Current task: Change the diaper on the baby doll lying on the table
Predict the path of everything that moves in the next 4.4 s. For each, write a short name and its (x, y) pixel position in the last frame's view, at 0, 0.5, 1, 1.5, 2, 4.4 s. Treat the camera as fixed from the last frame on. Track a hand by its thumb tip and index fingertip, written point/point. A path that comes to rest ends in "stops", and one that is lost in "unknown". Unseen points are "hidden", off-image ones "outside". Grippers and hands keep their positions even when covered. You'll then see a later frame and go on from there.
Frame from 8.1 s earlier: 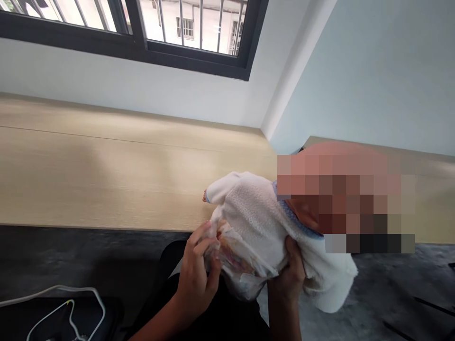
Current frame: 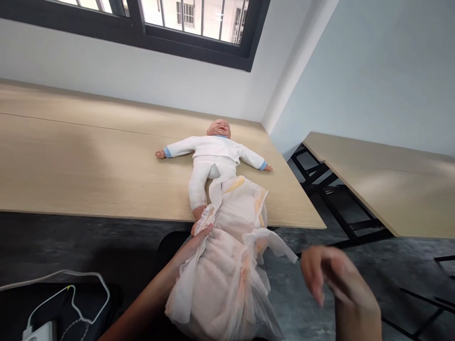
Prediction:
white disposable diaper: (224, 260) (225, 269) (223, 271) (227, 273) (232, 256) (211, 198)
left hand: (210, 222)/(220, 224) (217, 231)/(222, 228) (219, 231)/(223, 228) (225, 242)/(233, 242) (194, 218)/(190, 215) (227, 98)/(245, 115)
right hand: (321, 252)/(305, 276) (255, 221)/(264, 212) (273, 225)/(280, 238) (253, 236)/(247, 231) (258, 212)/(252, 207) (233, 167)/(233, 167)

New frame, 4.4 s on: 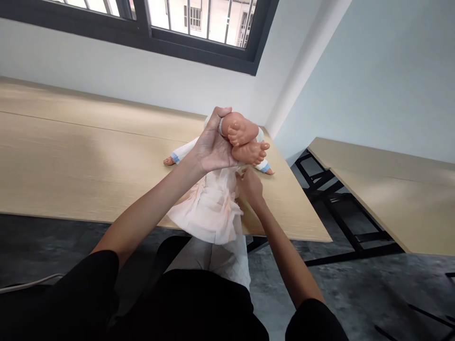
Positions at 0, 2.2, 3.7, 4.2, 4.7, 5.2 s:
white disposable diaper: (211, 204) (216, 196) (215, 196) (214, 196) (209, 197) (221, 178)
left hand: (229, 104)/(248, 123) (202, 196)/(217, 207) (203, 185)/(203, 166) (209, 181)/(211, 168) (209, 183)/(212, 172) unknown
right hand: (234, 173)/(235, 172) (237, 188)/(233, 190) (191, 231)/(193, 208) (214, 225)/(197, 215) (215, 201)/(204, 194) (216, 150)/(230, 157)

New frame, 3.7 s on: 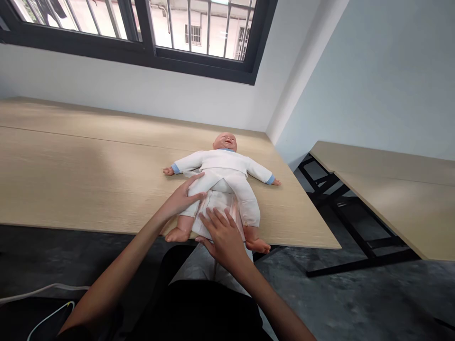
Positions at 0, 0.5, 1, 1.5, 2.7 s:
white disposable diaper: (219, 204) (219, 204) (214, 205) (225, 186) (226, 185)
left hand: (207, 193)/(207, 174) (213, 189)/(215, 175) (213, 191)/(216, 180) unknown
right hand: (196, 240)/(198, 216) (219, 233)/(202, 223) (220, 209)/(208, 203) (219, 158)/(233, 165) (240, 165)/(241, 165)

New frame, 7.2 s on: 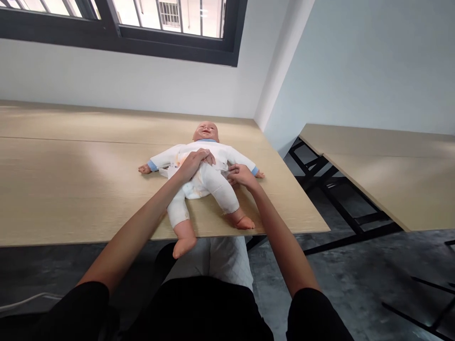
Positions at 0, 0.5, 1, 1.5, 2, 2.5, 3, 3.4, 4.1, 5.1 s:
white disposable diaper: (195, 186) (196, 186) (200, 185) (204, 186) (207, 185) (208, 184) (207, 186) (204, 182) stops
left hand: (209, 152)/(209, 167) (210, 152)/(209, 167) (224, 171)/(226, 171) (227, 176)/(226, 167) (219, 176)/(221, 163) (223, 188)/(228, 179) (213, 184)/(218, 183) (168, 176)/(172, 171) (167, 171)/(172, 169) (185, 177)/(187, 172)
right hand: (226, 178)/(227, 172) (237, 179)/(232, 173) (228, 173)/(233, 166) (237, 171)/(244, 167) (251, 164)/(258, 159) (227, 162)/(230, 155) (213, 176)/(211, 165) (209, 177)/(210, 162) (211, 178)/(212, 170) (211, 179)/(212, 172)

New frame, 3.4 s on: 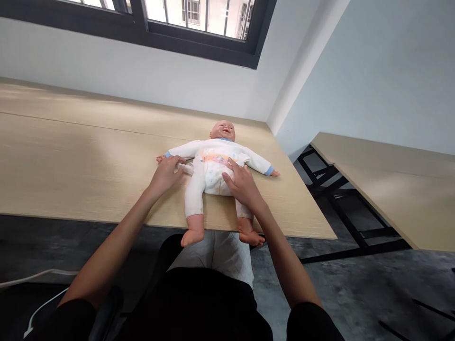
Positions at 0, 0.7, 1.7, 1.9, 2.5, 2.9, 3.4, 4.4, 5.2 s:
left hand: (183, 169)/(187, 164) (183, 164)/(188, 163) (198, 171)/(200, 167) (194, 170)/(192, 168) (196, 164)/(195, 164) (191, 166)/(195, 156) (191, 163)/(196, 156) (194, 163)/(192, 159) (191, 162)/(186, 164)
right hand: (224, 173)/(225, 159) (225, 175)/(226, 167) (225, 175)/(226, 169) (225, 176)/(226, 169) (225, 176)/(226, 169) (225, 176)/(226, 170) (224, 174)/(225, 168) (204, 155)/(203, 156) (207, 155)/(206, 150)

